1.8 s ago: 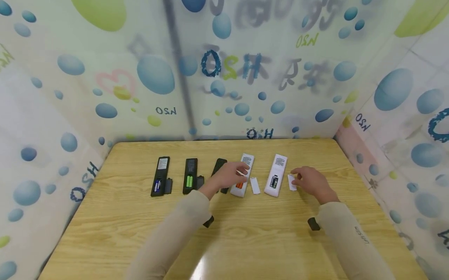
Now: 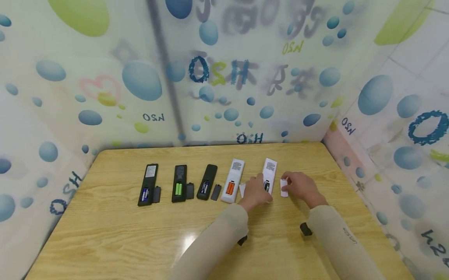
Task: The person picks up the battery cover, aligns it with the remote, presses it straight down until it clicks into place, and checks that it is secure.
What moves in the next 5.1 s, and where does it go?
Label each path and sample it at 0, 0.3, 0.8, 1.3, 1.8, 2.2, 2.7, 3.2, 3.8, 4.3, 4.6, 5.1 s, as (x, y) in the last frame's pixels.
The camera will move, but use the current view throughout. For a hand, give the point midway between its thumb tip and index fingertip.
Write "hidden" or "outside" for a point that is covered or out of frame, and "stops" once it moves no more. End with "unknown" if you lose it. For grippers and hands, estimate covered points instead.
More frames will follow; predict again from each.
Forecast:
white remote with dark batteries: (269, 177) (271, 177) (270, 181) (266, 178) (260, 173) (254, 175) (235, 182) (226, 186) stops
white battery cover: (284, 187) (285, 188) (287, 191) (285, 191) (276, 190) (270, 194) (259, 197) (248, 200) (245, 199) (242, 199) (235, 200) (226, 202)
left hand: (263, 187) (263, 188) (260, 179) (258, 177) (253, 174) (245, 173) (228, 177) (218, 181) stops
right hand: (279, 185) (279, 185) (282, 185) (280, 185) (272, 184) (264, 189) (252, 191) (242, 194) (240, 195) (238, 195) (231, 196) (222, 197)

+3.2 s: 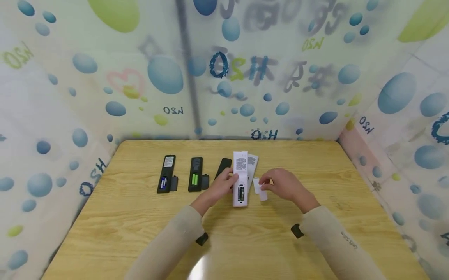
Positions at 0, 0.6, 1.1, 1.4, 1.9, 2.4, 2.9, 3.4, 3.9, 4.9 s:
white battery cover: (263, 193) (260, 192) (257, 192) (250, 192) (242, 194) (240, 196) stops
right hand: (257, 187) (255, 188) (253, 187) (246, 188) (238, 188) (237, 191) (237, 191) (236, 191) (235, 190) (241, 183)

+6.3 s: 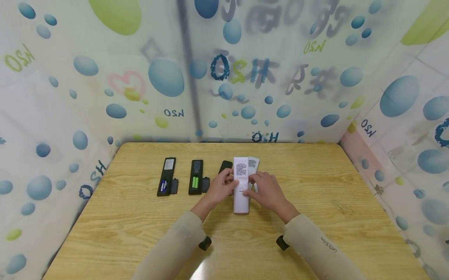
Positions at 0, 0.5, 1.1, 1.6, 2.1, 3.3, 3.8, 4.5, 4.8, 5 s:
white remote with dark batteries: (241, 184) (241, 185) (242, 184) (244, 183) (250, 180) (272, 178) (270, 178) (272, 181) (271, 174) (271, 174)
white battery cover: (241, 201) (241, 201) (242, 200) (243, 200) (249, 197) (283, 197) (281, 197) stops
left hand: (235, 177) (235, 177) (235, 176) (236, 174) (242, 170) (273, 175) (272, 179) (268, 180) (266, 177) (261, 171)
right hand: (243, 188) (242, 190) (242, 189) (243, 187) (256, 178) (291, 177) (290, 179) (284, 178) (281, 179) (278, 180)

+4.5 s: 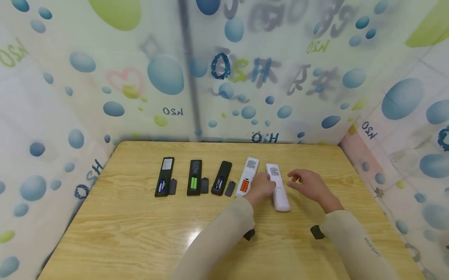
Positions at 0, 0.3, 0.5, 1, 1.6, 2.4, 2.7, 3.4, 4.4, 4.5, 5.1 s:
white remote with orange batteries: (247, 177) (247, 177) (247, 177) (247, 177) (247, 177) (248, 174) (250, 173) (251, 174) (248, 175) (246, 178) (238, 189)
left hand: (268, 182) (266, 178) (262, 172) (243, 164) (239, 165) (245, 169) (245, 172) (245, 168) (240, 162) (238, 163) (232, 168)
right hand: (285, 180) (282, 181) (278, 181) (265, 187) (255, 189) (253, 190) (254, 191) (255, 189) (259, 184) (259, 185) (254, 188)

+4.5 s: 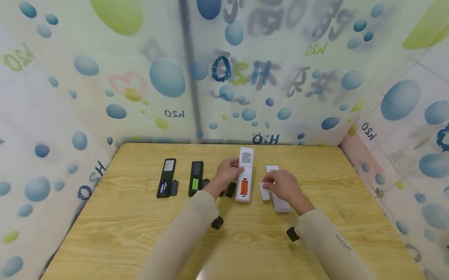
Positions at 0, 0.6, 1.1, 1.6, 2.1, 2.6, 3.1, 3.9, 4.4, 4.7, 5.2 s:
white remote with orange batteries: (245, 175) (237, 183) (235, 187) (235, 185) (234, 185) (232, 185) (232, 184) (234, 183) stops
white battery cover: (265, 191) (259, 194) (256, 196) (253, 197) (242, 198) (237, 199) stops
left hand: (239, 164) (233, 168) (230, 173) stops
right hand: (259, 185) (254, 189) (251, 191) (248, 191) (238, 192) (233, 192) (234, 194) (234, 193) (235, 193) (235, 193) (239, 191)

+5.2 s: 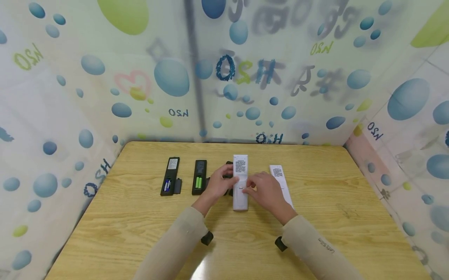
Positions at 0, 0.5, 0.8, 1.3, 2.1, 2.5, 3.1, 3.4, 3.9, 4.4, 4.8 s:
white remote with orange batteries: (241, 182) (240, 182) (240, 182) (240, 182) (241, 183) (240, 183) (240, 183) (241, 183) (242, 183) (251, 184) (259, 185)
white battery cover: (241, 199) (240, 199) (241, 199) (240, 199) (241, 200) (241, 199) (240, 199) (241, 199) (243, 200) (252, 201) (261, 199)
left hand: (234, 171) (234, 172) (234, 172) (233, 172) (234, 172) (234, 173) (234, 172) (234, 173) (235, 172) (244, 173) (252, 173)
right hand: (242, 190) (242, 187) (242, 187) (242, 188) (241, 186) (241, 186) (240, 186) (241, 187) (244, 184) (260, 180) (269, 180)

